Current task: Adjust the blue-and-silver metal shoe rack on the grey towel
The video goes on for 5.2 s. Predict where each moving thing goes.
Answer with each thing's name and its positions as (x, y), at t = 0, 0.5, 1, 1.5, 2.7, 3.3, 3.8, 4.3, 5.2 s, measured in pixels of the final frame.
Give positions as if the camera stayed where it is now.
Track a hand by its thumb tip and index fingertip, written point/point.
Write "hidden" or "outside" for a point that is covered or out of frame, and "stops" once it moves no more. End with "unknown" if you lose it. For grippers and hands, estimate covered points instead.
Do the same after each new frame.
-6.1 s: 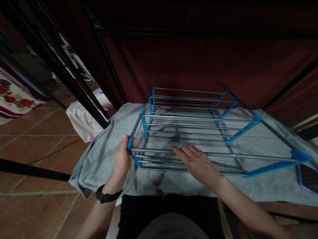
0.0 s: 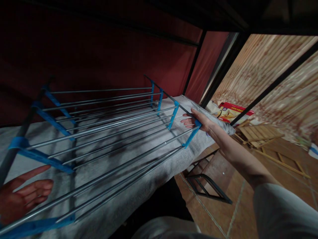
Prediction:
blue-and-silver metal shoe rack: (122, 129) (125, 129) (121, 134) (125, 132) (126, 131) (127, 132) (127, 129) (130, 128) (131, 128)
right hand: (191, 109)/(185, 116) (199, 107)/(192, 111) (180, 157)/(176, 155) (151, 157)/(147, 155) (181, 153)/(179, 151) (183, 148)/(183, 150) (177, 150)/(177, 154) (184, 147)/(184, 146) (184, 144)/(183, 143)

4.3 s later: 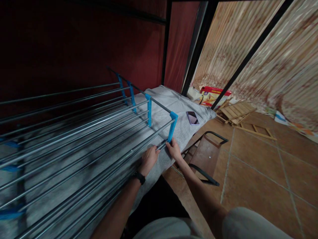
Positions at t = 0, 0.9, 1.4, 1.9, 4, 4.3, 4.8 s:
blue-and-silver metal shoe rack: (94, 139) (95, 139) (98, 137) (98, 138) (88, 146) (89, 146) (94, 145)
left hand: (159, 151)/(157, 151) (161, 146)/(162, 143) (170, 139)/(167, 137) (169, 139)/(167, 140) (154, 176)/(157, 168) outside/(103, 225) outside
right hand: (168, 143)/(168, 142) (167, 140)/(167, 138) (169, 141)/(168, 141) (169, 141)/(166, 141) (169, 147)/(170, 141) (163, 163)/(162, 155) (100, 223)/(88, 227)

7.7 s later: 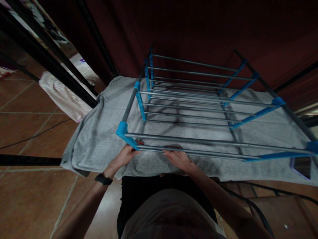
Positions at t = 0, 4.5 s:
left hand: (141, 151)/(143, 147) (148, 124)/(147, 120)
right hand: (165, 155)/(162, 152) (154, 123)/(153, 124)

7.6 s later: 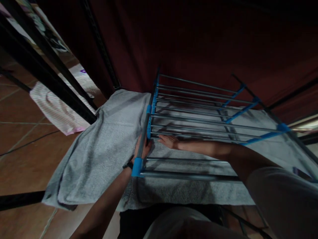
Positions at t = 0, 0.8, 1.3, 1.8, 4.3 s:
left hand: (150, 141)/(150, 137) (151, 139)/(151, 136) (151, 140)/(151, 137) (150, 139)/(150, 136) (146, 175)/(142, 166)

